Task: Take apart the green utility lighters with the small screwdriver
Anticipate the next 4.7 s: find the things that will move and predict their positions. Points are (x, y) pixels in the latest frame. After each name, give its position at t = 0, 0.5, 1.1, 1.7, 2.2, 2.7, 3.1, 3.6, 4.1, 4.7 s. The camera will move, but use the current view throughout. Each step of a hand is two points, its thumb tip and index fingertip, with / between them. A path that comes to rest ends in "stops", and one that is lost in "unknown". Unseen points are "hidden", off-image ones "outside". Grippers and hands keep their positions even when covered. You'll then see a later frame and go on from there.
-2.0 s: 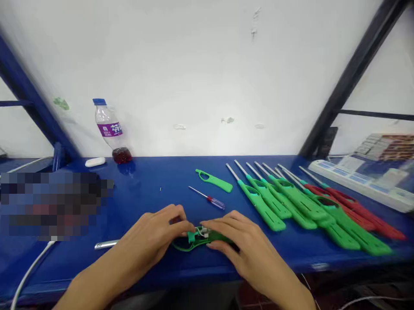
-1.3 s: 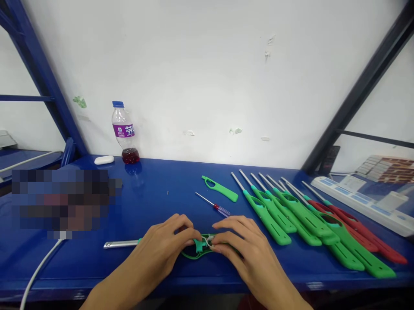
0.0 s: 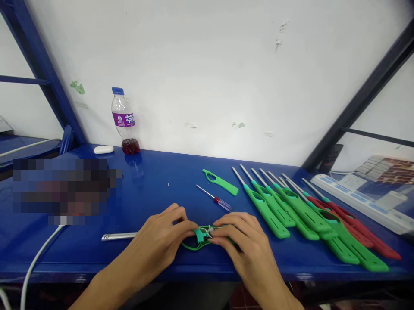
left hand: (189, 225)/(200, 229) (189, 226)/(196, 232) (189, 226)/(197, 231) (181, 232)/(204, 231) (198, 238)/(198, 235) (195, 234)/(192, 235) (195, 235)/(193, 236) (197, 237)/(196, 234) (174, 231)/(197, 235) (167, 240)/(198, 238)
right hand: (215, 234)/(212, 238) (214, 226)/(213, 233) (214, 235)/(212, 238) (216, 238)/(207, 237) (215, 242)/(207, 240) (215, 241)/(206, 238) (215, 241)/(207, 240) (209, 247)/(206, 234) (217, 242)/(213, 227) (216, 241)/(210, 234)

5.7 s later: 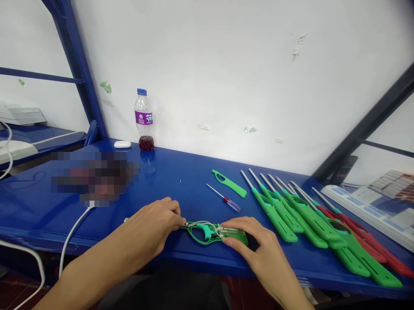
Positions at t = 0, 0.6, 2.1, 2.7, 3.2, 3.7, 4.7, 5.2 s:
green utility lighter: (204, 232) (206, 231) (205, 231) (205, 231) (205, 230) (206, 229) (211, 229) (217, 230)
left hand: (174, 218)/(184, 234) (184, 218)/(202, 221) (184, 216)/(193, 230) (185, 217)/(199, 227) (186, 216)/(199, 229) (187, 216)/(198, 230) (204, 227)/(218, 223) (207, 230)/(221, 231)
right hand: (225, 235)/(221, 227) (230, 238)/(209, 220) (230, 237)/(209, 224) (231, 239)/(207, 223) (230, 238)/(208, 224) (228, 237)/(214, 228) (229, 228)/(221, 226) (237, 236)/(224, 229)

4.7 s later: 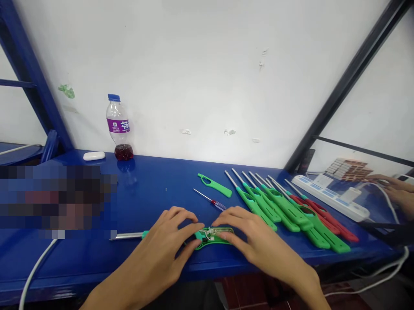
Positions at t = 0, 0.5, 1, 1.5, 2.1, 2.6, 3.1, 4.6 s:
green utility lighter: (201, 236) (207, 236) (206, 236) (207, 235) (207, 234) (207, 235) (203, 237) (191, 237)
green lighter casing half: (215, 185) (215, 185) (215, 185) (215, 185) (215, 185) (215, 185) (210, 182) (207, 233)
left hand: (194, 235)/(207, 229) (197, 237)/(211, 236) (198, 237)/(211, 232) (194, 237)/(213, 233) (183, 242)/(210, 235) (185, 239)/(211, 235) (188, 232)/(210, 218) (174, 230)/(182, 233)
right hand: (219, 232)/(211, 230) (226, 238)/(213, 233) (225, 241)/(215, 236) (224, 240)/(215, 236) (225, 238)/(214, 234) (226, 234)/(214, 231) (216, 187)/(208, 181) (207, 245)/(198, 224)

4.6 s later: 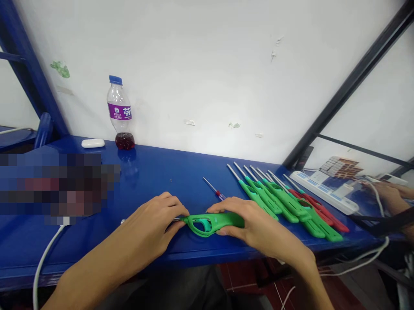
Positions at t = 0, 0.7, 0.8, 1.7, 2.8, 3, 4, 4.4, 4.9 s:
green utility lighter: (199, 226) (200, 227) (199, 227) (199, 226) (202, 205) (202, 207) (200, 212) (203, 208) (193, 207)
green lighter casing half: (215, 222) (215, 223) (215, 224) (211, 224) (213, 209) (215, 212) (216, 210) (216, 209) (204, 206)
left hand: (183, 219)/(190, 222) (182, 218)/(190, 221) (182, 219)/(190, 221) (184, 215)/(186, 226) (159, 195)/(167, 175) (162, 195)/(171, 195) (171, 208)/(180, 206) (182, 213)/(190, 198) (180, 207)/(187, 209)
right hand: (216, 234)/(207, 214) (215, 232)/(210, 218) (218, 223)/(220, 219) (210, 223)/(226, 231) (203, 223)/(208, 209) (200, 228)/(206, 210) unknown

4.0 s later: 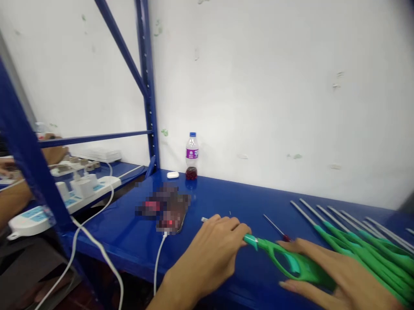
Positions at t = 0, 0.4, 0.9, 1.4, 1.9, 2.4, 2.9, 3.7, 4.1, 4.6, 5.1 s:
green utility lighter: (275, 254) (277, 250) (266, 246) (272, 252) (273, 248) (276, 254) (271, 258) (284, 261) (280, 260) (282, 262) (282, 265)
green lighter casing half: (293, 257) (293, 256) (277, 249) (279, 253) (280, 249) (284, 256) (287, 264) (311, 267) (306, 266) (306, 266) (309, 276)
left hand: (243, 241)/(251, 242) (256, 250)/(261, 235) (254, 243)/(261, 246) (267, 252)/(273, 243) (251, 237)/(261, 240) (252, 239)/(266, 248) (241, 245)/(257, 263) (253, 247)/(267, 250) (251, 245)/(265, 249) (253, 246)/(266, 259) (257, 248)/(266, 262)

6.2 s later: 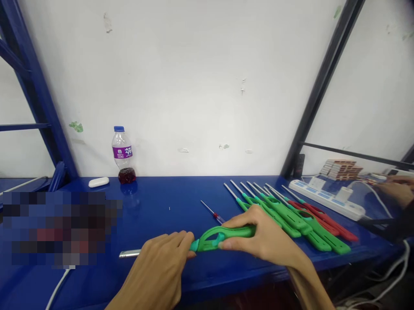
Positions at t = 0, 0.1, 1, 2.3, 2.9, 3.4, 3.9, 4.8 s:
green utility lighter: (209, 241) (210, 241) (201, 244) (193, 269) (195, 271) (203, 292) (201, 286) (189, 243)
green lighter casing half: (226, 234) (227, 234) (218, 242) (203, 266) (207, 265) (214, 272) (220, 280) (203, 243)
left hand: (176, 250)/(189, 261) (177, 249)/(193, 258) (185, 238)/(190, 228) (161, 284)/(171, 289) (172, 283)/(180, 281) outside/(183, 290) outside/(183, 292) (168, 252)/(185, 240)
right hand: (217, 249)/(220, 249) (217, 246)/(219, 244) (211, 256)/(209, 242) (211, 266)/(203, 252) (201, 262)/(213, 270) unknown

